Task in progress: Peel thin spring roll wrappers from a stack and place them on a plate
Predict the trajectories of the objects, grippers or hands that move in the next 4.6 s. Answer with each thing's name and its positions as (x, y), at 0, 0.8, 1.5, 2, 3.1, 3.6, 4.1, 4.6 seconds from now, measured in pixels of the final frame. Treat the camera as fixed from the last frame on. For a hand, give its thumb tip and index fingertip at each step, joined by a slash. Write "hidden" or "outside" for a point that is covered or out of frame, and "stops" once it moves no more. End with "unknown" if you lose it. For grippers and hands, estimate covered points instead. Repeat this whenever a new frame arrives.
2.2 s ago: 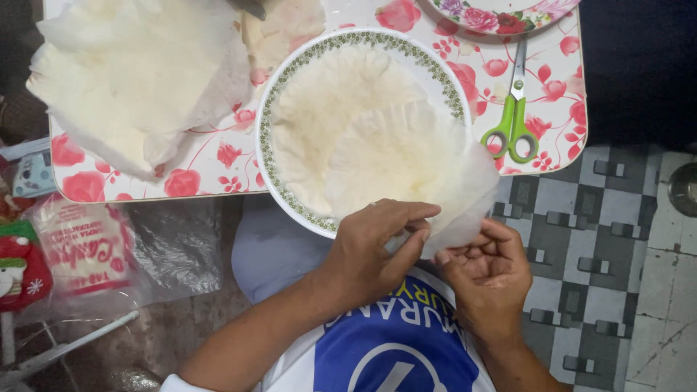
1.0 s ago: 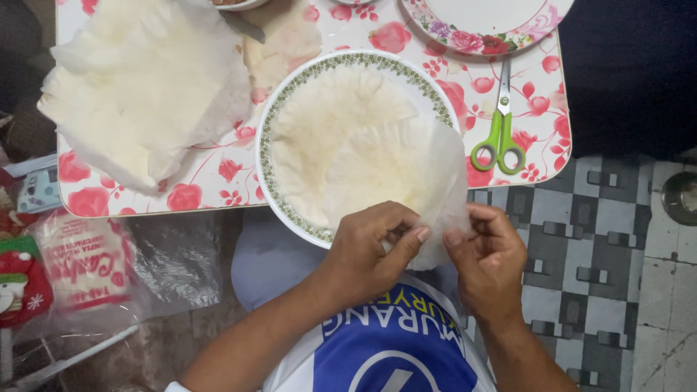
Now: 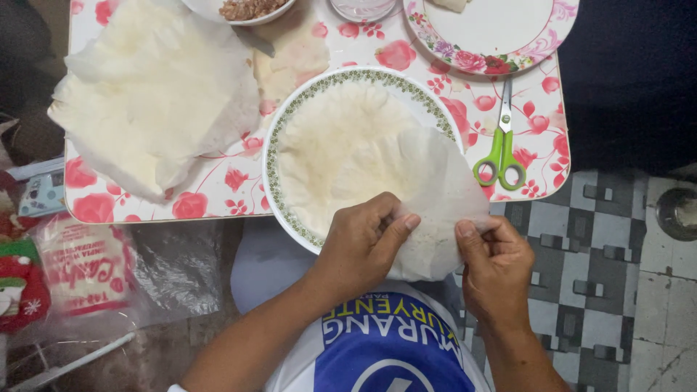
thin round spring roll wrapper: (405, 196) (405, 195) (399, 189) (404, 196) (395, 206) (394, 215) (404, 215) (401, 222)
left hand: (414, 218)/(398, 236) (408, 195)/(396, 216) (400, 195)/(371, 218) (397, 174)/(394, 196) (383, 182)/(373, 203) (394, 197)/(380, 208) (380, 189)/(373, 209) (388, 182)/(380, 191)
right hand: (463, 225)/(462, 229) (438, 199)/(440, 202) (449, 188)/(450, 192) (435, 209)/(445, 184) (437, 195)/(440, 194) (426, 193)/(429, 190) (443, 192)/(447, 186) (439, 205)/(445, 202)

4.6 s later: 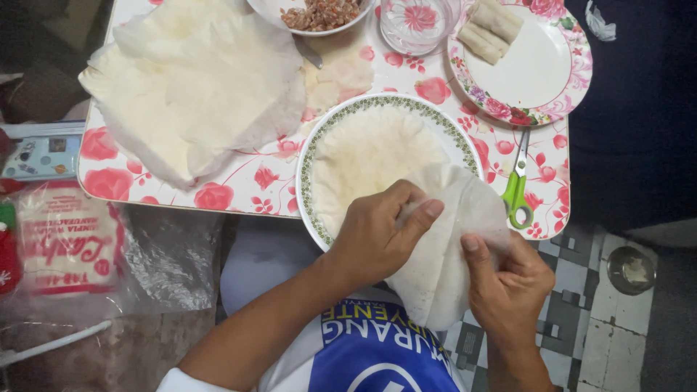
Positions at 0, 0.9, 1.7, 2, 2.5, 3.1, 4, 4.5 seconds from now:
thin round spring roll wrapper: (460, 234) (456, 234) (455, 233) (467, 225) (457, 242) (447, 252) (455, 243) (446, 253)
thin round spring roll wrapper: (433, 245) (431, 245) (425, 244) (443, 240) (432, 249) (423, 256) (425, 247) (418, 256)
left hand: (435, 207)/(419, 214) (432, 203)/(423, 215) (438, 202)/(423, 203) (462, 208)/(450, 209) (441, 213)/(431, 218) (449, 211)/(431, 216) (426, 197)/(411, 216) (439, 196)/(429, 209)
right hand: (469, 235)/(472, 232) (455, 229)/(459, 219) (454, 240)/(460, 232) (469, 243)/(478, 221) (482, 221)/(484, 229) (464, 234)/(468, 240) (483, 228)/(484, 237) (463, 246)/(467, 250)

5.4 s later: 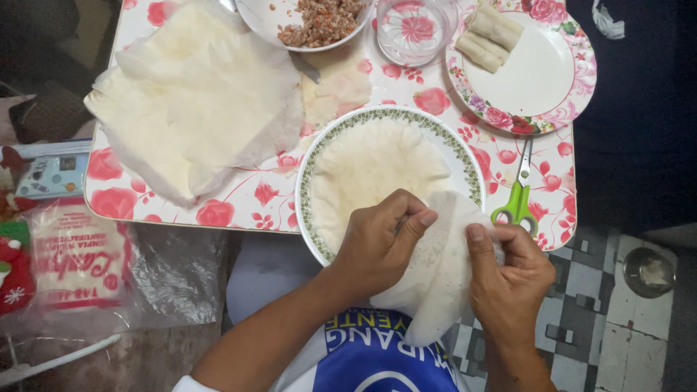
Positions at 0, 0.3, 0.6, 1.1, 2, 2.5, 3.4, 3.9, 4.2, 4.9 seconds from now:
thin round spring roll wrapper: (449, 261) (449, 261) (450, 261) (454, 256) (456, 245) (449, 222) (443, 217) stops
thin round spring roll wrapper: (423, 265) (422, 264) (422, 263) (423, 259) (429, 249) (413, 224) (403, 215) (399, 213) (398, 214) (394, 218)
left hand: (430, 214)/(423, 224) (425, 212)/(417, 224) (423, 210)/(415, 223) (420, 204)/(412, 221) (424, 229)/(420, 225) (393, 186)/(395, 194) (372, 172)/(374, 185) (367, 171)/(367, 183) (364, 170)/(363, 186) (361, 172)/(358, 187)
right hand: (476, 227)/(476, 237) (476, 225)/(475, 238) (480, 226)/(479, 238) (485, 222)/(484, 233) (475, 238)/(476, 235) (476, 215)/(478, 214) (478, 205)/(480, 204) (478, 205)/(480, 204) (479, 204)/(480, 207) (479, 209)/(483, 210)

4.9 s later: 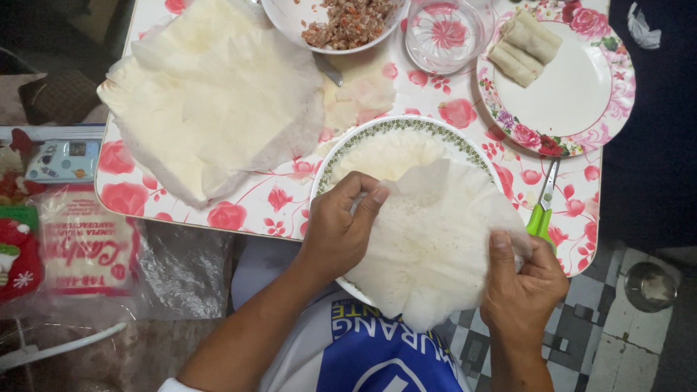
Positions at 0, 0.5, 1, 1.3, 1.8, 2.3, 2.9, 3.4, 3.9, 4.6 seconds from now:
left hand: (382, 191)/(377, 205) (380, 190)/(376, 206) (379, 188)/(374, 202) (379, 188)/(375, 201) (375, 188)/(371, 201) (372, 187)/(369, 200) (366, 186)/(363, 198) (363, 186)/(361, 198) (365, 186)/(362, 198) (359, 182)/(355, 196)
right hand: (499, 234)/(503, 234) (499, 236)/(503, 236) (499, 235)/(502, 235) (499, 235)/(503, 235) (502, 236)/(503, 236) (505, 235)/(506, 237) (507, 237)/(506, 238) (514, 237)/(515, 240) stops

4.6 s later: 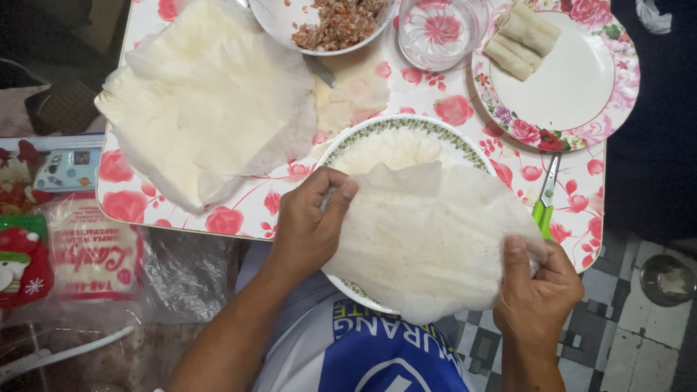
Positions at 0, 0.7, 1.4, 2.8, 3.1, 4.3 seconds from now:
thin round spring roll wrapper: (465, 242) (466, 243) (453, 254) (467, 242) stops
thin round spring roll wrapper: (396, 240) (395, 240) (396, 250) (389, 237) (385, 236) (366, 234)
left hand: (350, 185)/(347, 198) (348, 184)/(347, 197) (394, 207)/(375, 194) (344, 179)/(336, 196) (337, 179)/(331, 197) (310, 181)/(303, 200)
right hand: (515, 238)/(513, 239) (515, 239)/(514, 240) (500, 253)/(501, 253) (525, 242)/(521, 251) (527, 243)/(522, 248) (531, 241)/(527, 251)

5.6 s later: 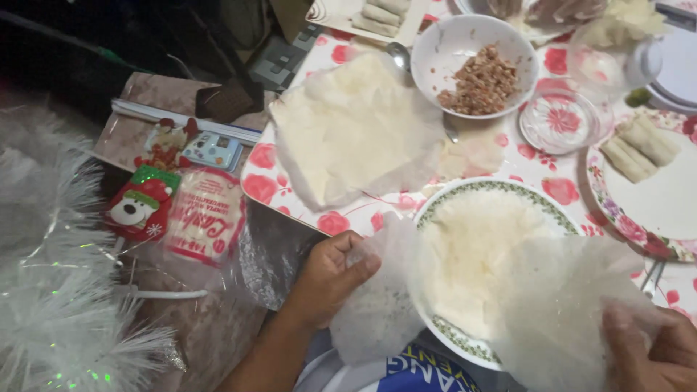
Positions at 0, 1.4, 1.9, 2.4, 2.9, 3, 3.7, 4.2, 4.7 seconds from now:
thin round spring roll wrapper: (577, 310) (352, 126) (352, 126) hidden hidden hidden hidden hidden hidden
thin round spring roll wrapper: (379, 292) (262, 292) (240, 213) (352, 122) (355, 114) (356, 123) stops
left hand: (377, 259)/(368, 261) (286, 261)/(279, 269) (244, 191)/(242, 202) (367, 120)/(351, 104) (369, 136)/(358, 113) (368, 136)/(358, 112) (483, 329)/(494, 298) (494, 320)/(500, 317) (489, 318)/(493, 313)
right hand: (614, 309)/(616, 312) (352, 49)/(363, 49) (392, 117)/(395, 99) (520, 227)/(519, 203) (585, 303)/(583, 285) (593, 316)/(594, 294) (542, 349)/(564, 335) (539, 350)/(559, 336) (559, 337)/(573, 315)

